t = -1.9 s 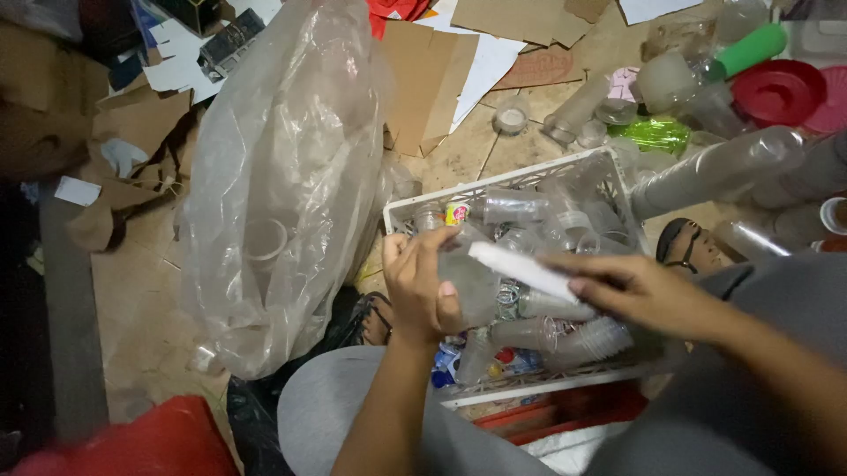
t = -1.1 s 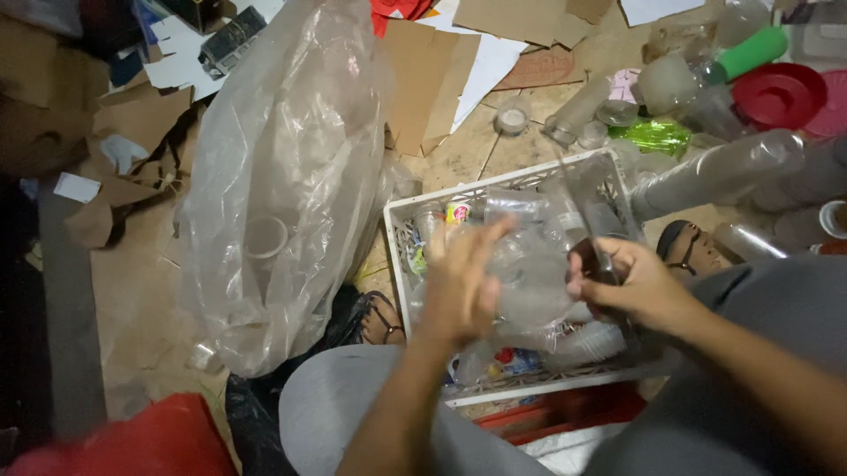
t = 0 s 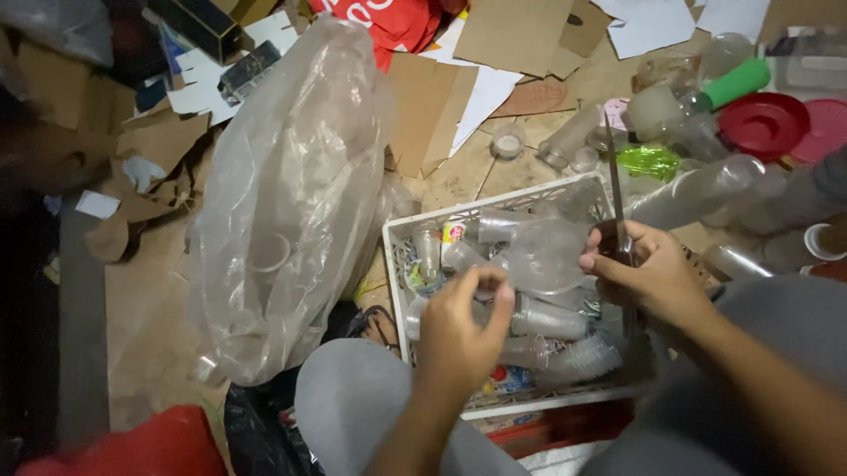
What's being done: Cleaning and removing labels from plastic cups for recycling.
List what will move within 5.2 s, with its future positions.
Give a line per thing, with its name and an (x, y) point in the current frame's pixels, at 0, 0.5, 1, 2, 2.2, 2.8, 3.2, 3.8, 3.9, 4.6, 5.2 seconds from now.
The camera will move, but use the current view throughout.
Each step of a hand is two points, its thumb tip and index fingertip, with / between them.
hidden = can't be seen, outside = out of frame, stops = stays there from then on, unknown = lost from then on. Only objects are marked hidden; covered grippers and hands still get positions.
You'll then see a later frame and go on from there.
kitchen knife: (619, 218) (617, 214) (610, 221) (609, 230) (616, 224) (645, 206) (637, 213) (628, 215) (625, 215) (619, 218) (613, 219)
clear plastic cup: (545, 257) (549, 244) (544, 252) (541, 256) (547, 257) (561, 251) (557, 257) (553, 260) (552, 262) stops
left hand: (506, 290)/(509, 286) (526, 268)/(523, 278) (525, 281)/(521, 301) (508, 287)/(496, 300) (524, 291)/(513, 299) (511, 267)/(513, 235) (517, 274)/(522, 230) (516, 273)/(525, 234) (514, 271)/(521, 235) (516, 266)/(524, 234) (514, 276)/(531, 237)
right hand: (581, 261)/(591, 247) (581, 250)/(591, 239) (577, 265)/(582, 247) (574, 267)/(581, 248) (582, 257)/(586, 238) (600, 239)/(616, 227) (591, 242)/(606, 233) (585, 248)/(601, 238) (584, 248)/(600, 237) (579, 252)/(596, 241) (575, 255)/(592, 247)

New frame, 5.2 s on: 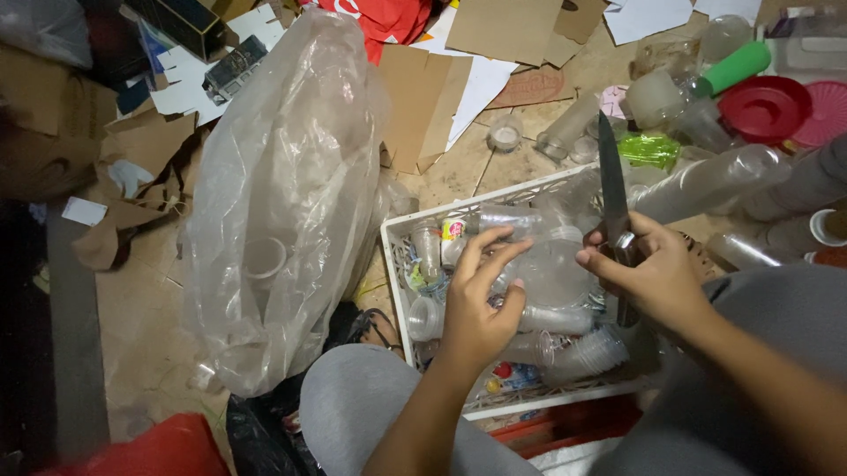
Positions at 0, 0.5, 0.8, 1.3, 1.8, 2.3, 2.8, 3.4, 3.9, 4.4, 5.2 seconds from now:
kitchen knife: (615, 218) (617, 218) (617, 218) (620, 216) (629, 214) (634, 210) (633, 210) (613, 219) (537, 286) (537, 281) (551, 260)
clear plastic cup: (551, 271) (551, 272) (553, 272) (554, 273) (561, 271) (566, 269) (564, 268) (541, 284) (426, 252) (433, 254) (481, 263)
left hand: (514, 282)/(531, 241) (549, 307)/(532, 237) (571, 314)/(537, 237) (574, 315)/(541, 239) (577, 321)/(551, 250) (567, 311)/(560, 301) (565, 312)/(562, 297) (555, 325)/(537, 241) (452, 259)/(422, 216) (463, 270)/(454, 218) (501, 300)/(470, 224)
right hand: (578, 256)/(595, 248) (581, 255)/(595, 241) (580, 255)/(595, 241) (582, 254)/(599, 242) (588, 249)/(605, 237) (593, 245)/(610, 235) (592, 245)/(607, 235) (595, 267)/(590, 234) (560, 293)/(571, 308) (558, 291)/(526, 254) (581, 272)/(552, 236)

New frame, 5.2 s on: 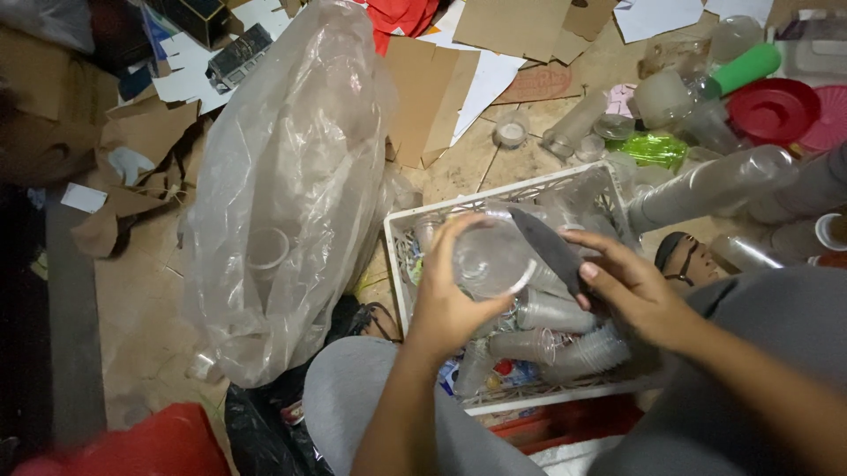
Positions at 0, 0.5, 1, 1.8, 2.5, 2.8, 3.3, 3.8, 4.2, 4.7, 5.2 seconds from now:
kitchen knife: (560, 258) (599, 252) (598, 265) (602, 274) (594, 279) (591, 283) (595, 277) (591, 275) (590, 279) (590, 273) (594, 269)
clear plastic cup: (491, 259) (538, 283) (559, 312) (571, 321) (559, 316) (560, 320) (563, 320) (559, 314) (562, 318) (553, 306) (553, 295)
left hand: (510, 297)/(481, 219) (556, 335)/(532, 239) (559, 361)/(559, 266) (567, 370)/(581, 277) (573, 371)/(571, 268) (562, 374)/(575, 276) (556, 373)/(572, 279) (563, 373)/(570, 271) (564, 375)/(577, 280) (570, 365)/(569, 263) (559, 350)/(557, 251)
right hand: (589, 270)/(561, 234) (613, 249)/(581, 240) (607, 255)/(567, 258) (611, 240)/(585, 298) (607, 248)/(570, 295) (599, 252)/(572, 300) (605, 241)/(581, 297) (604, 253)/(587, 303) (603, 254)/(596, 312) (611, 258)/(596, 302) (616, 252)/(613, 303)

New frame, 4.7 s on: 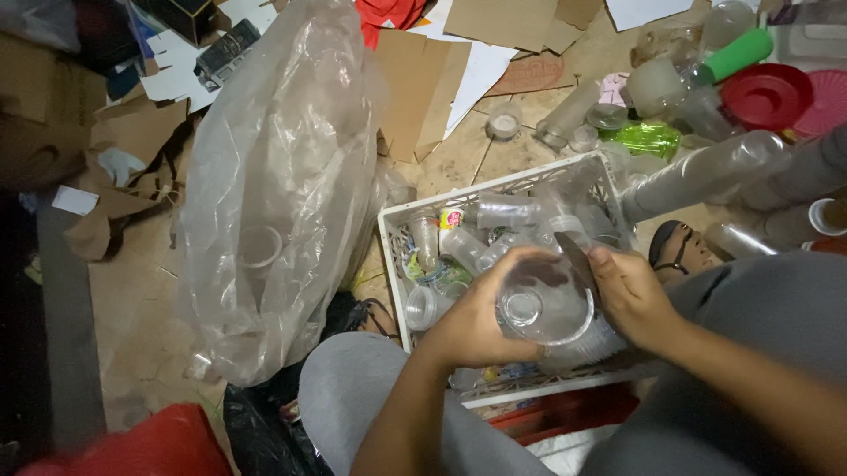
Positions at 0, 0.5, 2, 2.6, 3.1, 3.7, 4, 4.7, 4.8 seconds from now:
kitchen knife: (582, 266) (586, 261) (585, 252) (587, 250) (587, 248) (591, 244) (586, 246) (592, 240) (592, 240)
clear plastic cup: (544, 299) (544, 288) (548, 284) (546, 279) (549, 279) (554, 277) stops
left hand: (561, 357)/(560, 256) (551, 343)/(547, 244) (554, 333)/(545, 241) (558, 328)/(539, 236) (566, 326)/(543, 237) (569, 323)/(545, 238) (567, 313)/(536, 232) (579, 309)/(537, 233) (579, 312)/(537, 234)
right hand: (604, 250)/(589, 294) (607, 244)/(606, 295) (609, 235)/(607, 289) (608, 236)/(602, 290) (605, 235)/(602, 291) (613, 231)/(608, 284) (609, 234)/(612, 286) (613, 228)/(613, 279) (613, 227)/(610, 278)

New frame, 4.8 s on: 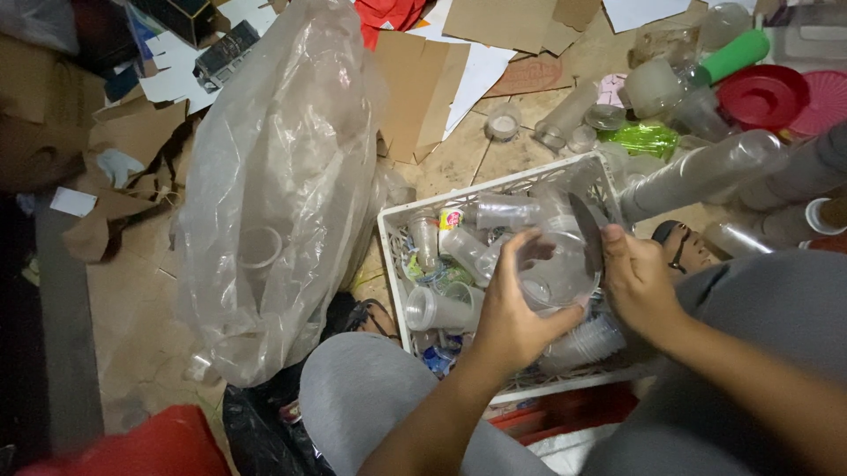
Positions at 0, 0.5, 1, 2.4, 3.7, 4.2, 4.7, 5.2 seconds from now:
kitchen knife: (592, 239) (588, 242) (596, 228) (611, 234) (598, 230) (591, 230) (583, 240) (593, 234)
clear plastic cup: (555, 270) (547, 264) (538, 261) (562, 273) (555, 266) (553, 268) (545, 264) (543, 264)
left hand: (579, 311)/(536, 233) (579, 292)/(524, 230) (572, 293)/(511, 226) (587, 292)/(538, 235) (589, 300)/(526, 230) (583, 300)/(529, 227) (573, 294)/(520, 226) (568, 287)/(524, 224)
right hand: (613, 225)/(609, 277) (603, 231)/(605, 279) (617, 220)/(612, 279) (610, 212)/(593, 271) (618, 223)/(603, 279) (613, 225)/(595, 277) (603, 226)/(594, 283) (618, 211)/(566, 238)

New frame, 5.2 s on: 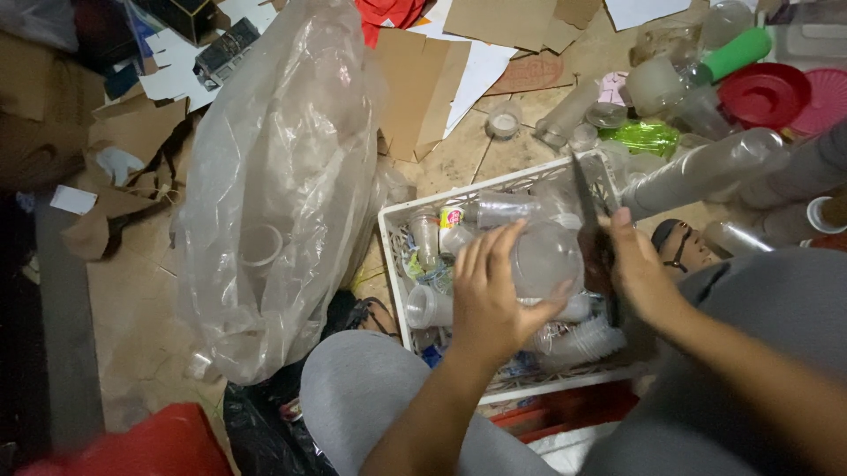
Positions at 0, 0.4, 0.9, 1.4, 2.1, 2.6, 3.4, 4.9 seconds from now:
kitchen knife: (593, 231) (593, 231) (595, 228) (594, 226) (579, 229) (578, 238) (580, 243) (574, 248)
clear plastic cup: (543, 262) (525, 262) (525, 256) (523, 249) (517, 250) (523, 258) stops
left hand: (568, 285)/(523, 222) (550, 270)/(544, 227) (542, 266)/(531, 221) (539, 266)/(508, 213) (543, 274)/(495, 210) (548, 295)/(497, 213) stops
right hand: (618, 208)/(566, 236) (557, 253)/(563, 242) (566, 248)/(565, 240) (559, 266)/(563, 228) (594, 222)/(569, 229) (590, 235)/(577, 246) (592, 243)/(581, 259) (586, 246)/(575, 261)

